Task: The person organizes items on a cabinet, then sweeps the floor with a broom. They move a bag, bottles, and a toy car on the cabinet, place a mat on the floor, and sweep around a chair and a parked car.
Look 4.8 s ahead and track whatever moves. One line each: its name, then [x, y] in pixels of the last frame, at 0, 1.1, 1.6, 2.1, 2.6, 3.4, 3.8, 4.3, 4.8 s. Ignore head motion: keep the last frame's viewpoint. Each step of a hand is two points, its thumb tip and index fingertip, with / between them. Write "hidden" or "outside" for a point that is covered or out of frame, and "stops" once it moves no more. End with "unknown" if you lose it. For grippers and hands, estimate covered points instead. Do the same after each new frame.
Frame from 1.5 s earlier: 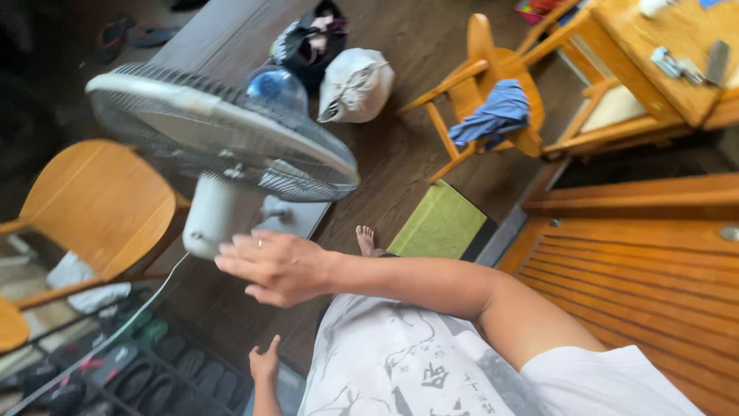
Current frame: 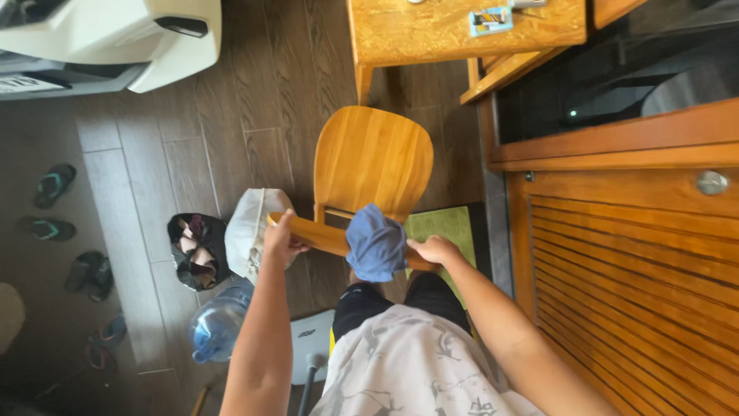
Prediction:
wooden chair with blue cloth: [369, 179] [438, 163] [435, 131] [427, 124] [418, 137] stops
green towel mat: [445, 231] [445, 231] [445, 231] [445, 231] [445, 231] [445, 231] [442, 263] [442, 264] [457, 260]
left hand: [291, 207]/[292, 215] [386, 226]/[383, 220] [395, 179]/[392, 177] [396, 149]/[397, 154] [353, 152]/[361, 157] [474, 237]/[480, 235] [455, 224]/[471, 217] [448, 229]/[451, 224] [465, 221]/[474, 202]
right hand: [402, 239]/[424, 247] [493, 221]/[526, 232] [489, 167]/[519, 166] [488, 142]/[515, 142] [540, 173]/[526, 174] [479, 301]/[484, 306] [469, 297]/[477, 297] [467, 313]/[470, 313] [480, 301]/[491, 313]

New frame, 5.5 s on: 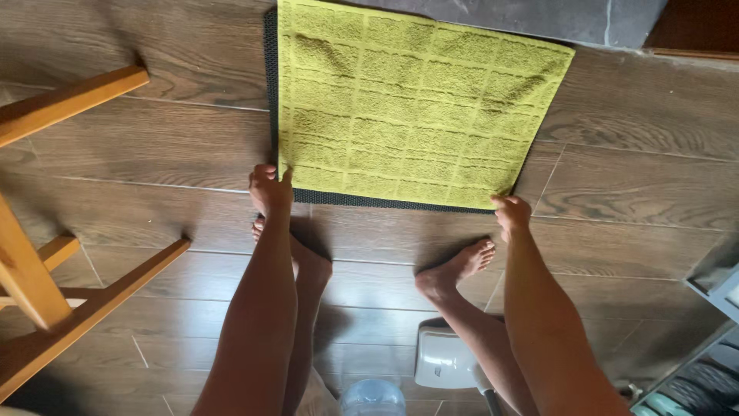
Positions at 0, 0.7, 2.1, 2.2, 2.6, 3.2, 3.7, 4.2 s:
green towel mat: [406, 110] [408, 113] [417, 88] stops
left hand: [291, 162]/[269, 160] [287, 167]/[283, 170] outside outside outside outside outside outside
right hand: [486, 187]/[492, 191] [490, 182]/[503, 194] outside outside outside unknown

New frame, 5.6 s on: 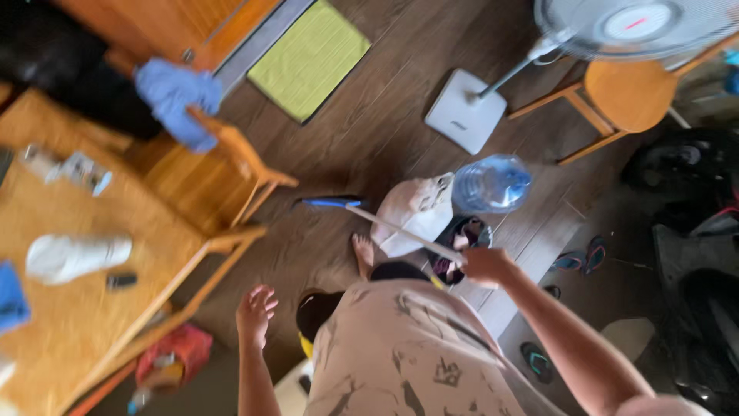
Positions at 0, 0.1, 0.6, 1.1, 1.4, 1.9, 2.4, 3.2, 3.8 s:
blue broom with silver handle: [387, 225] [398, 213] [397, 116] outside outside outside outside outside outside
left hand: [267, 291]/[266, 286] [282, 257]/[282, 253] [291, 144]/[287, 146] outside [322, 14]/[319, 23] outside outside outside outside
right hand: [465, 265]/[468, 264] [472, 268]/[473, 265] [441, 195]/[447, 197] [456, 32]/[460, 43] outside outside outside outside/[628, 8] outside

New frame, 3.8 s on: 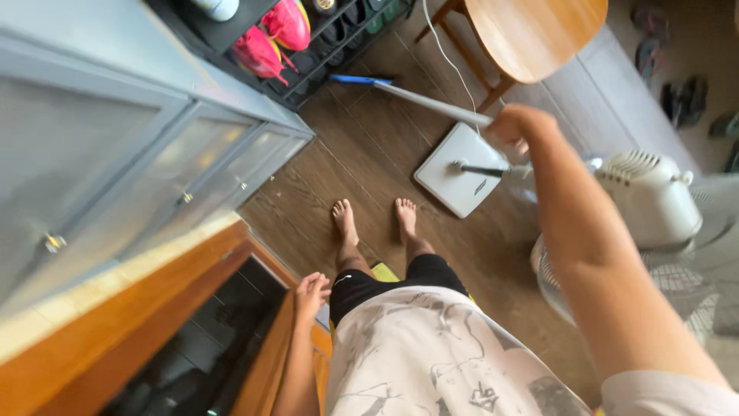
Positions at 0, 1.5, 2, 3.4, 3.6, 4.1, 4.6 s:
blue broom with silver handle: [421, 99] [432, 160] [436, 204] [491, 277] [566, 319] [663, 283] [708, 199]
left hand: [323, 272]/[321, 269] [647, 201]/[698, 183] [593, 149]/[611, 104] [366, 243]/[354, 226] [442, 237]/[440, 227] [503, 273]/[486, 266] [511, 287]/[494, 279]
right hand: [489, 140]/[482, 134] [428, 245]/[429, 238] [440, 266]/[444, 255] [551, 377]/[551, 355] [626, 413]/[621, 388] [730, 365]/[719, 337] outside

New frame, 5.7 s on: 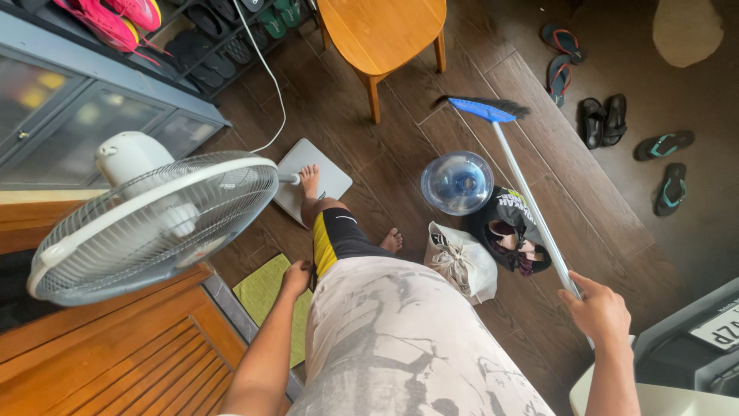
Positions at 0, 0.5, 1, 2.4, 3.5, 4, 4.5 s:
blue broom with silver handle: [522, 185] [525, 126] [513, 42] outside outside [335, 31] outside
wooden chair with oval backrest: [381, 32] [381, 32] [381, 32] [416, 132] [424, 190] [420, 185] [392, 164]
left hand: [316, 258]/[312, 255] [340, 141]/[340, 147] outside [427, 79]/[441, 69] [402, 111]/[412, 101] [408, 113]/[415, 102] [372, 97]/[377, 85]
right hand: [562, 295]/[573, 273] [540, 211]/[545, 207] [578, 118]/[582, 118] outside outside outside outside

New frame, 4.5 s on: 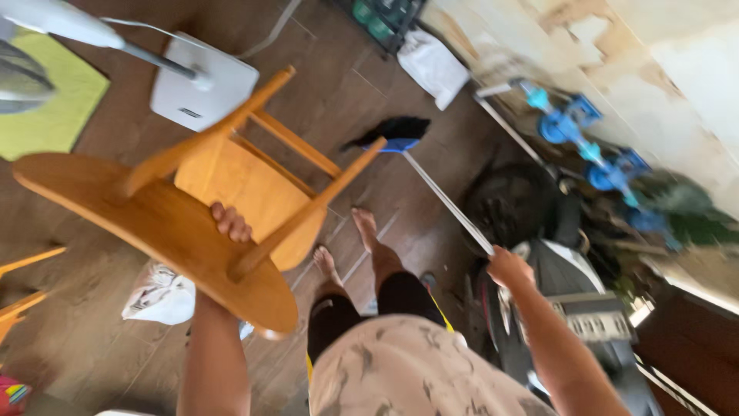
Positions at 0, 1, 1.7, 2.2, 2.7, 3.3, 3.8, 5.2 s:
blue broom with silver handle: [436, 191] [414, 190] [462, 209] [455, 217] [423, 247] [422, 259] [428, 275] [437, 339]
wooden chair with oval backrest: [231, 208] [278, 139] [317, 114] [298, 110] [287, 108] stops
left hand: [203, 215]/[217, 217] [224, 76]/[259, 87] [280, 12]/[320, 2] unknown
right hand: [491, 261]/[493, 252] [440, 274]/[442, 267] [445, 306]/[452, 301] [430, 277]/[437, 275] [409, 345]/[418, 339] [454, 346]/[459, 338] [464, 350]/[468, 345] [522, 412]/[520, 396]

